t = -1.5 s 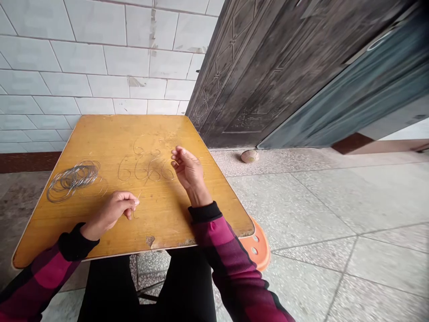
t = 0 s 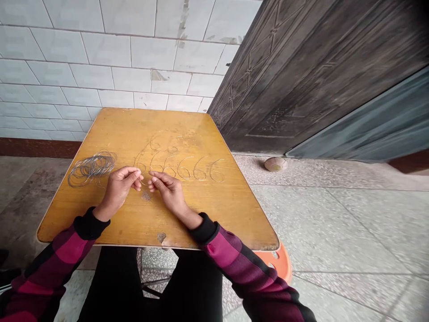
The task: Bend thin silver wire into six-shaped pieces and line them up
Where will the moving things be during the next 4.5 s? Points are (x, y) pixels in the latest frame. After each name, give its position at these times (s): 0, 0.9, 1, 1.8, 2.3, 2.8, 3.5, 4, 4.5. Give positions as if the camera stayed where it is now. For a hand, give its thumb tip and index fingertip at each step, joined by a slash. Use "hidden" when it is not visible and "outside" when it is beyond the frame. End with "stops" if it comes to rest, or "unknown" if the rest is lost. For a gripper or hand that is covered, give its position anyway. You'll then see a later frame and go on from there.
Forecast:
thin silver wire piece: (139, 165) (149, 172) (149, 171) (143, 169) (143, 169) (138, 165) (177, 168) (190, 148) (185, 147)
left hand: (142, 172)/(141, 175) (143, 178)/(146, 177) (143, 178)/(146, 178) (143, 174)/(145, 179) (144, 177)/(144, 182) (141, 173)/(141, 177) (144, 178)/(143, 176) (146, 183)/(146, 183) (145, 183)/(146, 183)
right hand: (152, 178)/(146, 175) (150, 182)/(140, 180) (150, 181)/(140, 180) (152, 174)/(149, 177) (153, 172)/(151, 176) (151, 175)/(153, 177) (190, 172)/(188, 176) (196, 149)/(191, 152) (197, 149)/(193, 151)

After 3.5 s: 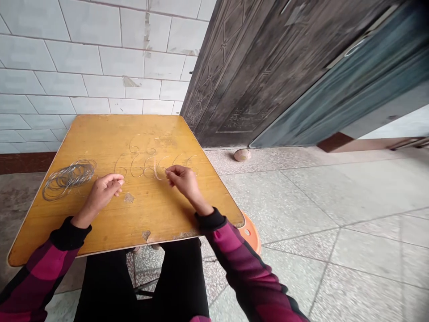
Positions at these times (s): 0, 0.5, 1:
thin silver wire piece: (156, 168) (167, 149) (162, 148)
right hand: (166, 171)/(166, 174) (172, 150)/(168, 152) (173, 149)/(170, 152)

